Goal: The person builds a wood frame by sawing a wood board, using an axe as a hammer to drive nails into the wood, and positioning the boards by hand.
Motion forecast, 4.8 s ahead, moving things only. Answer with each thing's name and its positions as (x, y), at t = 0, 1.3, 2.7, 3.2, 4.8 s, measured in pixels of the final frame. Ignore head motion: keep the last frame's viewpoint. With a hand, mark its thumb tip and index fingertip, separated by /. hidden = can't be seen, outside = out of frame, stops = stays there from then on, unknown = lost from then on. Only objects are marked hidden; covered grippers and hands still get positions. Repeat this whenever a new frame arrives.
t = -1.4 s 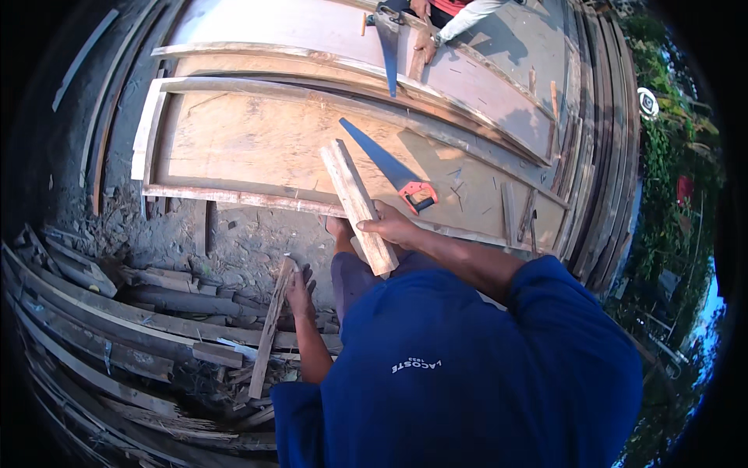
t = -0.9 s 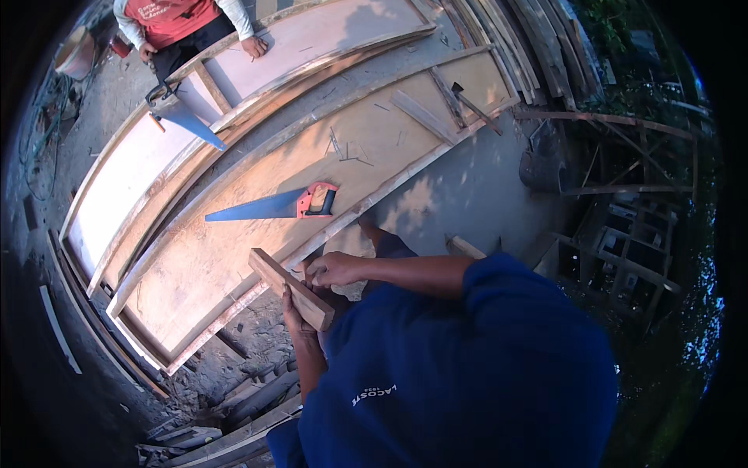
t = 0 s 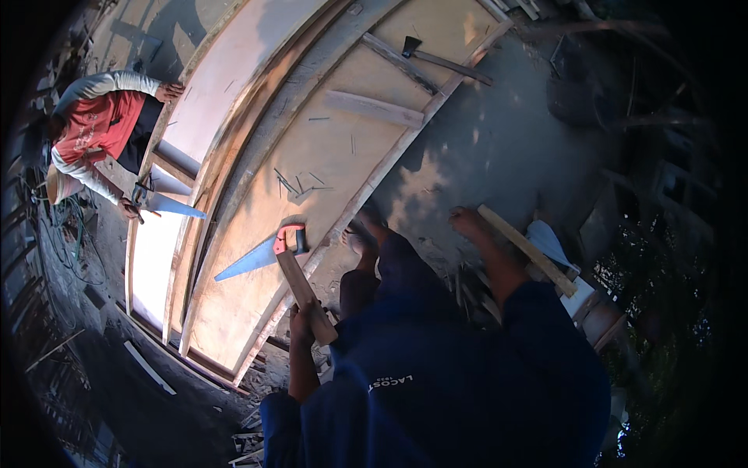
short wooden board: (305, 295) (392, 314) (379, 352) (364, 362) (242, 289)
axe with wooden handle: (444, 62) (447, 65) (298, 284) (244, 238) (257, 324)
left hand: (310, 301)/(312, 300) (414, 327)/(395, 338) (390, 353)/(391, 357) (377, 369)/(379, 372) (259, 302)/(246, 297)
right hand: (447, 219)/(449, 214) (486, 98)/(488, 89) (345, 270)/(353, 260) (265, 232)/(268, 214) (307, 317)/(307, 307)

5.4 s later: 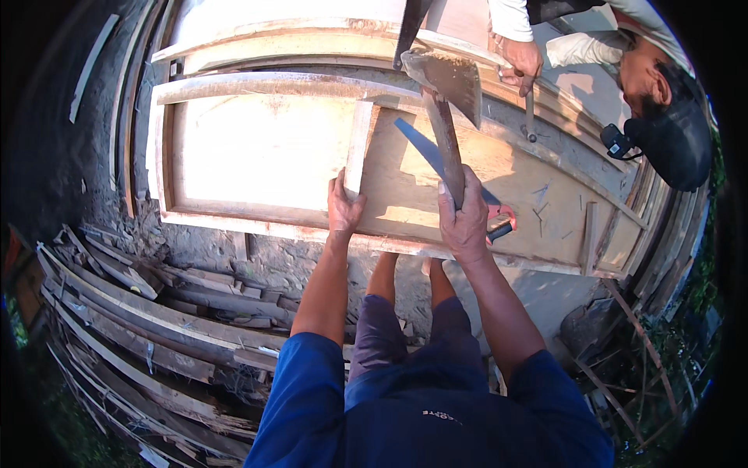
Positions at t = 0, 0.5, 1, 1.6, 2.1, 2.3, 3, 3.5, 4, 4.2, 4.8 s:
short wooden board: (359, 150) (357, 149) (357, 156) (357, 166) (353, 163) (357, 164) (349, 160) (351, 164) stops
axe with wooden handle: (444, 126) (392, 138) (388, 150) (384, 241) (396, 169) (382, 156) (386, 226) (380, 255) (393, 236) (403, 236) (411, 245)
left hand: (360, 196)/(345, 168) (361, 196)/(344, 168) (361, 194)/(342, 168) (349, 197)/(341, 192) (346, 200)/(339, 197) (351, 198)/(342, 194) (345, 199)/(337, 194) (344, 197)/(338, 192) (341, 196)/(329, 193) (334, 196)/(324, 194) (400, 305)/(391, 294)
right hand: (442, 189)/(455, 163) (414, 180)/(421, 162) (413, 196)/(420, 182) (378, 260)/(380, 263) (394, 226)/(406, 215) (397, 204)/(406, 194) (370, 250)/(374, 251) (370, 282)/(373, 287) (404, 275)/(412, 265) (418, 272)/(424, 266) (528, 236)/(531, 233)

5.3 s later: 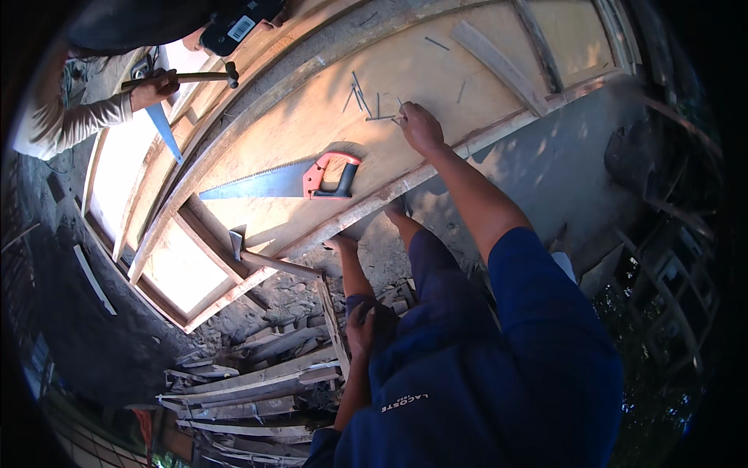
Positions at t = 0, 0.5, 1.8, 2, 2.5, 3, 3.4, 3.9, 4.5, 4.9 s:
axe with wooden handle: (272, 262) (272, 262) (272, 262) (272, 262) (272, 262) (272, 262) (280, 263) (291, 230) (253, 267) (261, 236)
bunch of nails: (400, 116) (410, 120) (364, 129) (369, 131) (363, 263) (343, 320) (307, 349) (332, 360) (278, 423) (190, 398)
left hand: (371, 310)/(363, 303) (384, 295)/(374, 287) (375, 310)/(364, 298) (374, 317)/(362, 306) (370, 276)/(367, 259) (340, 319)/(350, 309) (313, 350)/(319, 342) (335, 364)/(334, 355) (273, 422)/(283, 419) (189, 400)/(187, 390)
right hand: (402, 121)/(404, 117) (410, 128)/(410, 124) (368, 139)/(369, 142) (371, 146)/(371, 147) (377, 274)/(383, 267) (359, 330)/(361, 318) (326, 300)/(337, 285) (322, 256)/(326, 235) (304, 310)/(302, 291) (282, 274)/(292, 259)

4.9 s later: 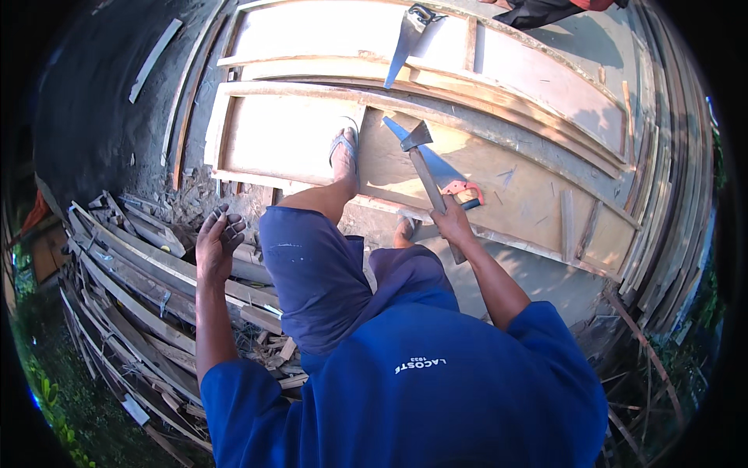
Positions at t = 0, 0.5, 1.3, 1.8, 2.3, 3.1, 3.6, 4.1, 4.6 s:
axe with wooden handle: (428, 181) (421, 148) (404, 61) (407, 56) (406, 53) (419, 41) (385, 89) (387, 97) (387, 75)
bunch of nails: (222, 214) (328, 101) (362, 93) (366, 92) (336, 87) (313, 143) (321, 147) (316, 152) (317, 151)
left hand: (222, 214)/(227, 205) (331, 96)/(333, 99) (368, 92)/(366, 95) (370, 93)/(368, 97) (344, 86)/(343, 89) (316, 140)/(319, 141) (321, 144)/(324, 145) (322, 146)/(324, 147) (318, 148)/(320, 150)
right hand: (431, 211)/(440, 210) (422, 167)/(429, 161) (403, 68)/(407, 54) (401, 62)/(405, 47) (402, 60)/(408, 46) (403, 54)/(409, 37) (395, 78)/(400, 62) (397, 96)/(396, 83) (393, 80)/(393, 66)

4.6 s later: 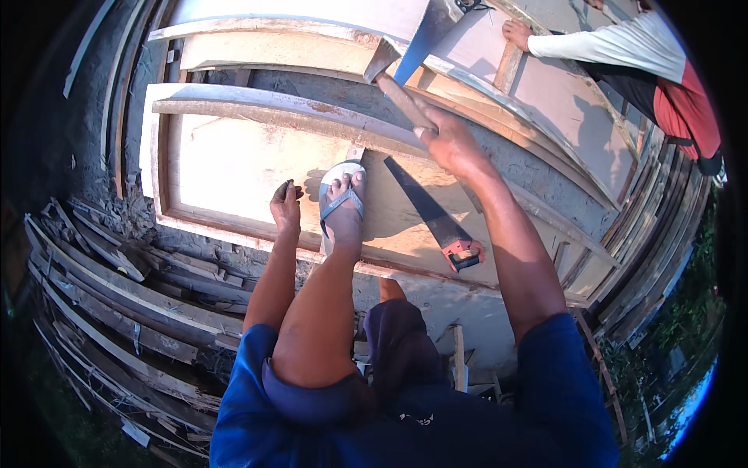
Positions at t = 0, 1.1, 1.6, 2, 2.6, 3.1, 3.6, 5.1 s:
axe with wooden handle: (401, 98) (386, 134) (484, 240) (429, 309) (441, 309) (395, 364) (321, 364) (314, 326)
bunch of nails: (285, 187) (281, 190) hidden hidden hidden (179, 285) (225, 259) (374, 303)
left hand: (286, 185)/(289, 183) (284, 186)/(286, 185) (272, 292)/(273, 286) (274, 401)/(272, 397) (264, 380)/(260, 375) (184, 289)/(185, 283) (228, 268)/(229, 254) (369, 310)/(371, 304)
right hand: (418, 128)/(418, 95) (414, 141)/(420, 110) (477, 260)/(491, 231) (425, 327)/(430, 299) (434, 323)/(444, 299) (388, 362)/(390, 357) (322, 360)/(319, 359) (304, 316)/(302, 317)

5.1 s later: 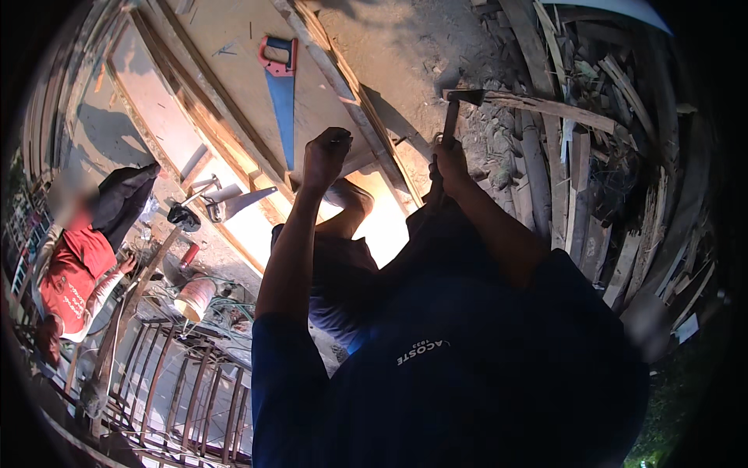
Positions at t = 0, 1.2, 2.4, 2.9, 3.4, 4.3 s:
axe with wooden handle: (450, 129) (416, 158) (498, 138) (519, 144) (503, 151) (523, 149)
bunch of nails: (341, 139) (386, 142) hidden hidden hidden hidden
left hand: (352, 137)/(351, 132) (389, 144)/(384, 145) (348, 177)/(339, 169) stops
right hand: (436, 150)/(441, 150) (423, 188)/(426, 179) (473, 151)/(480, 151) (482, 148)/(487, 152) (466, 155)/(472, 154) (480, 146)/(482, 146)

